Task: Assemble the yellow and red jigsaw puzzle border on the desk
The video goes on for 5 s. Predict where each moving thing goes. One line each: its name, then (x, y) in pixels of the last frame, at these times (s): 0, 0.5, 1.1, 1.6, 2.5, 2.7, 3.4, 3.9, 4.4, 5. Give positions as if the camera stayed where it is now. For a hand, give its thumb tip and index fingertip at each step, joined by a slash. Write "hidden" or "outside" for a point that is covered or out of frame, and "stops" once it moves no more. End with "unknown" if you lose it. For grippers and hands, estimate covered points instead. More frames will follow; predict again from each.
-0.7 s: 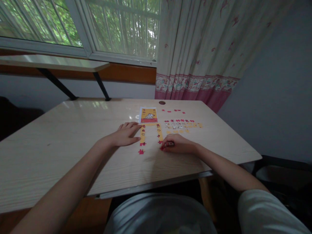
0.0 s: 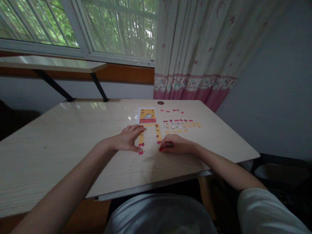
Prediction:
red corner puzzle piece: (178, 110) (178, 110) (178, 110) (177, 110) (177, 110) (177, 110) (160, 118) (148, 131) (149, 134) (148, 136)
left hand: (142, 151)/(146, 130) (141, 145)/(143, 127) (139, 142)/(141, 127) (139, 142)/(141, 127) (139, 143)/(141, 127) (139, 142)/(141, 127) (141, 134)/(142, 126) (146, 130)/(146, 132) (146, 134)/(147, 135) (145, 134)/(146, 137)
right hand: (163, 152)/(161, 151) (170, 128)/(168, 127) (180, 111)/(178, 110) (179, 112)/(177, 111) (176, 113)/(177, 113) (178, 113)/(178, 113) (161, 119)/(160, 116) (151, 133)/(153, 128) (151, 133)/(152, 131) (151, 137)/(149, 134)

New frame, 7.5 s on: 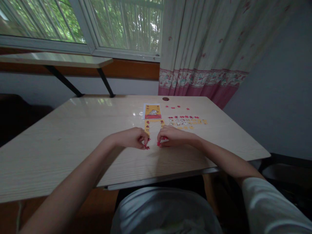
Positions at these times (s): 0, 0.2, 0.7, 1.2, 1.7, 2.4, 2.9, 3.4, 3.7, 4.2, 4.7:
red edge puzzle piece: (158, 144) (158, 144) (157, 142) (153, 131) (151, 134) (148, 143) stops
left hand: (145, 149)/(145, 148) (146, 149)/(145, 149) (149, 142)/(148, 144) (153, 133)/(150, 137) (147, 135)/(149, 132) (147, 149)/(149, 124) (147, 150)/(149, 125) (147, 149)/(149, 126) (147, 148)/(148, 127) (147, 148)/(148, 127) (146, 143)/(149, 128)
right hand: (160, 146)/(159, 143) (160, 146)/(159, 143) (157, 145)/(159, 143) (153, 134)/(154, 131) (152, 138)/(153, 134) (149, 146)/(150, 142) (149, 146)/(150, 142) (150, 144)/(148, 142) (150, 144)/(148, 143) (149, 147)/(150, 144) (149, 149)/(151, 147)

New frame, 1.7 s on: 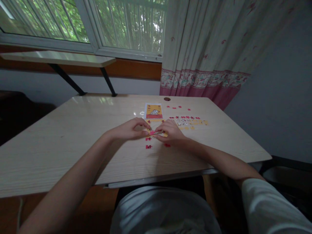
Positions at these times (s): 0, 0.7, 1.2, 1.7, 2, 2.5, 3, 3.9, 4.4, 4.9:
red edge puzzle piece: (152, 133) (149, 142) stops
left hand: (149, 134)/(150, 131) (147, 148)/(150, 124) (147, 149)/(150, 125) (148, 148)/(150, 126) (148, 147)/(149, 126) (148, 147)/(149, 126) (147, 143)/(150, 127) (148, 144)/(151, 127) (150, 142)/(150, 127) (149, 144)/(151, 126)
right hand: (153, 137)/(154, 133) (150, 145)/(151, 142) (150, 145)/(150, 141) (151, 144)/(148, 141) (151, 143)/(149, 142) (150, 146)/(150, 143) (150, 148)/(151, 146) (150, 148)/(152, 148) (160, 136)/(158, 136) (166, 143)/(166, 138)

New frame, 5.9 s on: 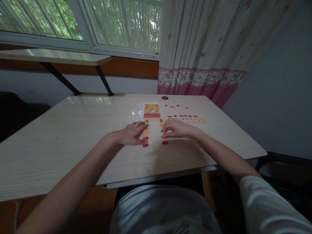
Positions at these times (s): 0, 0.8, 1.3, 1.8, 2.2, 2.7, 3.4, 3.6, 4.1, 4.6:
red edge puzzle piece: (178, 105) (178, 106) (175, 112) (171, 122) (165, 134) (164, 138) stops
left hand: (147, 142)/(148, 126) (146, 136)/(148, 124) stops
right hand: (163, 138)/(165, 135) (177, 105)/(182, 106) unknown

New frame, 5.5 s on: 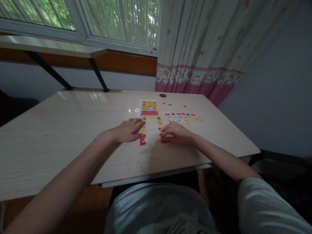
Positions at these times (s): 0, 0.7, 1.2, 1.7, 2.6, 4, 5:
left hand: (144, 134)/(145, 123) (144, 139)/(144, 123) (144, 138)/(144, 123) (145, 136)/(144, 121) (150, 126)/(151, 121) (146, 125)/(146, 119) (144, 125)/(144, 118)
right hand: (163, 139)/(162, 138) (162, 141)/(159, 130) (162, 141)/(159, 130) (163, 141)/(159, 130) (153, 125)/(152, 119) (160, 114)/(159, 111) (164, 108)/(165, 107)

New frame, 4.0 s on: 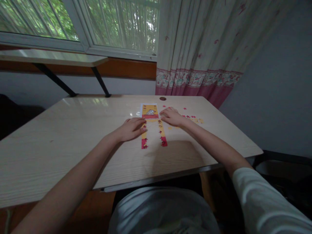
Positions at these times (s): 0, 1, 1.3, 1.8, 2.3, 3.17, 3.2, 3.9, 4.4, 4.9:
red edge puzzle piece: (164, 107) (164, 109) (164, 110) (155, 125) (153, 129) (151, 141) (150, 143) (148, 147) stops
left hand: (147, 129)/(147, 122) (145, 129)/(145, 122) (145, 129)/(145, 122) (148, 126)/(150, 127) (150, 130)/(150, 131) (145, 136)/(147, 124) (144, 138)/(146, 124) (143, 145)/(144, 124) stops
right hand: (161, 118)/(160, 114) (164, 111)/(165, 110) (164, 111)/(165, 111) (156, 125)/(157, 123) (153, 129)/(154, 128) (153, 144)/(153, 141) (153, 146)/(152, 143) (152, 150)/(150, 146) (152, 149)/(150, 149) (152, 149)/(149, 149)

